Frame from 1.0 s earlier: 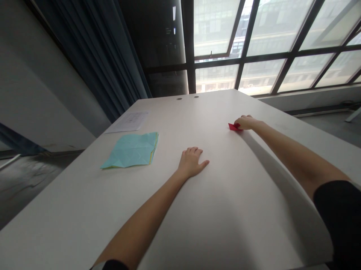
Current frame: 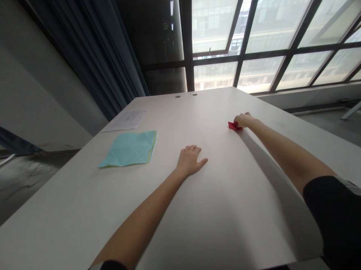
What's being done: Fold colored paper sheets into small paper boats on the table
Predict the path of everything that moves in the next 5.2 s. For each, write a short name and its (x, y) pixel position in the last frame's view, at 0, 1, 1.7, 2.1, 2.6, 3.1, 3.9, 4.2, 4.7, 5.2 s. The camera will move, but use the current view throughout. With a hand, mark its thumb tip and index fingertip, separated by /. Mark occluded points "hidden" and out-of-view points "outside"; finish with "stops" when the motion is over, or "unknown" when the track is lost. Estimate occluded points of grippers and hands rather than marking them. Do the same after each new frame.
light blue paper sheet: (131, 148) (131, 148) (131, 148) (131, 148) (131, 148) (128, 147) (133, 146) (158, 127) (202, 147) (200, 147)
left hand: (207, 159)/(202, 150) (196, 155)/(192, 146) (196, 157)/(193, 145) (192, 156)/(191, 148) (154, 146)/(148, 142) (148, 154)/(144, 147) (136, 138)/(134, 138) (166, 138)/(166, 138) (200, 169)/(200, 168) (183, 152)/(183, 146)
right hand: (238, 127)/(236, 127) (217, 145)/(211, 135) (214, 154)/(208, 142) (214, 154)/(208, 143) (213, 154)/(208, 144) (213, 153)/(209, 144) (213, 154)/(208, 144) (214, 153)/(209, 143) (224, 135)/(217, 137) (218, 147)/(215, 143)

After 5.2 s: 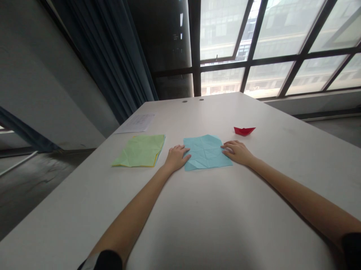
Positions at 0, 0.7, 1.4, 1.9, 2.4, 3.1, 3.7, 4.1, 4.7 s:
light blue paper sheet: (206, 151) (208, 153) (208, 152) (210, 159) stops
left hand: (190, 155)/(190, 150) (190, 157)/(187, 149) (187, 153)/(188, 149) (184, 154)/(190, 155) (202, 160)/(205, 157) (204, 161)/(202, 152) (202, 168)/(197, 151) (196, 172)/(191, 150) (196, 168)/(194, 154)
right hand: (224, 151)/(221, 148) (226, 152)/(224, 146) (227, 151)/(227, 150) (231, 150)/(225, 151) (221, 155)/(215, 155) (211, 163)/(208, 152) (223, 165)/(217, 149) (228, 168)/(222, 146) (223, 157)/(223, 148)

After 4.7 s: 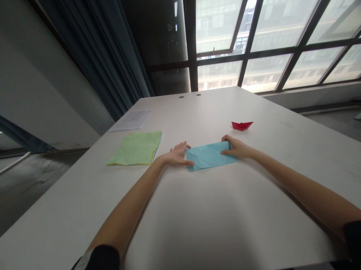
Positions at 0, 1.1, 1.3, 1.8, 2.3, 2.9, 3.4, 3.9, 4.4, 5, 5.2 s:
light blue paper sheet: (209, 155) (203, 143) (202, 140) (204, 139) (204, 141) (205, 147) (203, 146) stops
left hand: (194, 164)/(192, 150) (192, 145)/(188, 139) (192, 142)/(187, 137) (192, 146)/(188, 140) (189, 148)/(182, 136) (189, 152)/(192, 150) (197, 150)/(198, 151) (203, 149)/(200, 141) (195, 151)/(187, 140) stops
right hand: (222, 152)/(221, 143) (221, 142)/(221, 138) (220, 143)/(222, 138) (223, 140)/(223, 138) (222, 143)/(224, 133) (223, 149)/(221, 148) (211, 148)/(208, 149) (208, 146)/(204, 141) (214, 146)/(215, 139) (211, 157)/(206, 149) (212, 156)/(207, 153)

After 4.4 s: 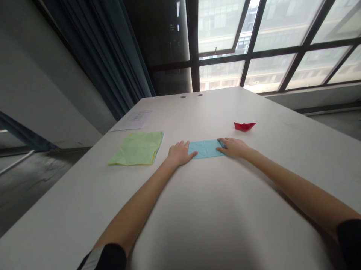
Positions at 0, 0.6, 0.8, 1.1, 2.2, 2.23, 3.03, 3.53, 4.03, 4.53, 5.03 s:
left hand: (197, 152)/(189, 141) (194, 154)/(187, 142) (195, 153)/(187, 142) (188, 141)/(185, 135) (199, 162)/(200, 151) (199, 162)/(200, 151) (190, 150)/(189, 140) (187, 142)/(185, 136) (187, 141)/(183, 133) (184, 147)/(192, 148) (202, 159)/(206, 151)
right hand: (217, 148)/(218, 140) (214, 159)/(208, 150) (215, 158)/(210, 155) (215, 151)/(214, 153) (221, 148)/(218, 143) (221, 148)/(218, 143) (221, 144)/(222, 136) (221, 145)/(221, 138) (223, 144)/(222, 142) (231, 140)/(222, 142) (214, 159)/(208, 148)

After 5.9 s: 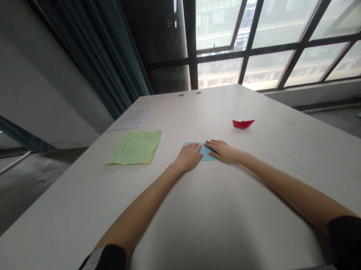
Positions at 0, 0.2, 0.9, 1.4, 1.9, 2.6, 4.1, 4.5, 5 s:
right hand: (209, 154)/(204, 145) (211, 156)/(206, 143) (211, 162)/(205, 155) (211, 157)/(210, 159) (219, 130)/(218, 132) (224, 146)/(221, 135) (220, 145)/(214, 145) (213, 170)/(204, 150) (210, 154)/(208, 147)

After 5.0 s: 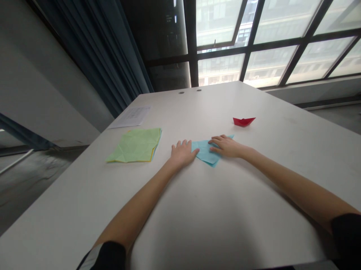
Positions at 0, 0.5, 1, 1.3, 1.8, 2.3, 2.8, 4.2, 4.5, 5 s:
light blue paper sheet: (207, 151) (210, 153) (218, 168) (220, 165) (222, 156) (222, 153) (223, 152) (206, 138) (205, 145) (198, 145)
left hand: (199, 150)/(192, 143) (192, 142)/(182, 132) (210, 150)/(208, 149) (209, 154)/(207, 153) (206, 153)/(204, 152) (203, 152)/(203, 147) (203, 151)/(204, 146) (191, 142)/(192, 139) (189, 148)/(194, 145) (188, 153)/(192, 154)
right hand: (210, 151)/(208, 144) (214, 147)/(214, 146) (209, 139)/(212, 145) (211, 136)/(212, 138) (223, 124)/(224, 128) (227, 123)/(227, 126) (228, 122)/(227, 125) (212, 148)/(212, 129) (208, 155)/(203, 145) (211, 153)/(202, 148)

